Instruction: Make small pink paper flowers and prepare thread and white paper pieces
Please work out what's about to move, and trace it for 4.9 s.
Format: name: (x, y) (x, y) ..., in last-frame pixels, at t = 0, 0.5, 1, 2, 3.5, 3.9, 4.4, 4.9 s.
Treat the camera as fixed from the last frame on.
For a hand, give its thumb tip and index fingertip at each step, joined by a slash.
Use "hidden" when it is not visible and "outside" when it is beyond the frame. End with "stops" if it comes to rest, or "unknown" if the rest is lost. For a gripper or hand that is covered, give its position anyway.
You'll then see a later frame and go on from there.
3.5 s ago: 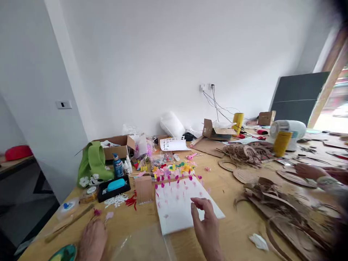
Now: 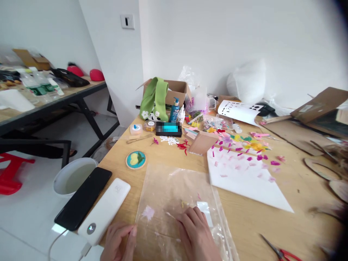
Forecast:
pale pink paper flower: (148, 213) (148, 213) (159, 210) stops
right hand: (180, 221)/(177, 228) (179, 216)/(176, 223) (183, 219)/(180, 225) (175, 219)/(173, 226) (179, 215)/(178, 222) (175, 219)/(173, 227) (173, 217)/(172, 223) (172, 217)/(171, 223)

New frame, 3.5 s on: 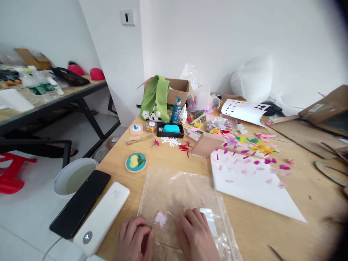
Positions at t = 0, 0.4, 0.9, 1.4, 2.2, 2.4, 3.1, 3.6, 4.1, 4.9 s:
thin cotton swab: (173, 217) (170, 224) (169, 220) (170, 220) (168, 223) (171, 219) (169, 221) (172, 221) (172, 221) (176, 212)
right hand: (181, 223)/(180, 231) (176, 228)/(175, 236) (174, 225)/(173, 232) (173, 225)/(172, 232) (173, 227)/(173, 235) (174, 225)/(174, 233) (175, 224)/(173, 232) (181, 224)/(178, 230) (177, 219)/(178, 229) (184, 213)/(181, 223)

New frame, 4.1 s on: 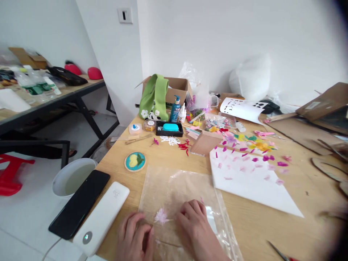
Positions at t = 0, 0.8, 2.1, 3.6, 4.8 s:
thin cotton swab: (172, 220) (176, 211) (165, 215) (178, 209) (165, 213)
right hand: (177, 217)/(178, 227) (184, 211)/(181, 221) (169, 212)/(170, 220) (185, 210)/(184, 220) (168, 211)/(170, 220)

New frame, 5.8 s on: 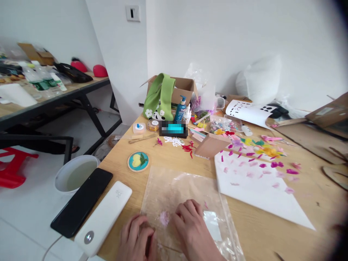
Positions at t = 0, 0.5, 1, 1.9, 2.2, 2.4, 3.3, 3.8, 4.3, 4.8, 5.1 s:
thin cotton swab: (171, 217) (183, 211) (173, 218) (173, 216) (176, 220) (172, 220) (174, 223) (179, 216) (176, 214) (172, 217) (170, 217)
right hand: (173, 218)/(175, 227) (189, 215)/(188, 225) (179, 218)/(183, 228) (182, 215)/(183, 225) (183, 216)/(185, 228) (177, 218)/(182, 229) (177, 223)/(183, 232) (185, 214)/(189, 227) (183, 213)/(188, 224) (175, 218)/(181, 227) (174, 217)/(178, 226)

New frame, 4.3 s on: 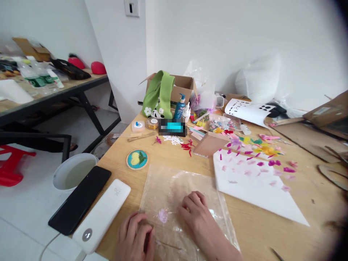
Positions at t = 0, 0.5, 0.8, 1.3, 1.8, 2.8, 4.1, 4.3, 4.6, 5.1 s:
thin cotton swab: (174, 212) (170, 215) (168, 214) (169, 218) (178, 208) (173, 210) (167, 215) stops
right hand: (181, 211)/(186, 221) (173, 215)/(179, 224) (172, 215)/(176, 223) (173, 217)/(178, 225) (186, 207)/(186, 218) (180, 211)/(183, 220) (171, 215)/(172, 225) (171, 212)/(172, 223) (171, 215)/(173, 225) (171, 215)/(173, 225)

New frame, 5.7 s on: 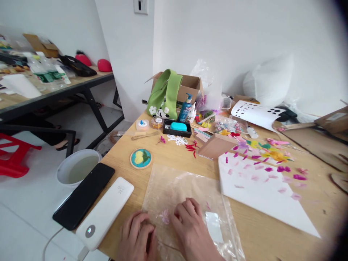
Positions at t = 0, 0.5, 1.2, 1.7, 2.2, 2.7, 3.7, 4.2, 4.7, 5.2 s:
thin cotton swab: (169, 215) (173, 208) (177, 220) (171, 221) (170, 221) (176, 220) (170, 220) (177, 209) (171, 219) (174, 215)
right hand: (172, 216)/(172, 226) (180, 213)/(179, 222) (186, 223)/(184, 234) (177, 220)/(179, 230) (176, 220)/(180, 229) (181, 220)/(184, 231) (179, 220)/(178, 233) (185, 208)/(184, 219) (180, 217)/(181, 231) (181, 217)/(179, 229)

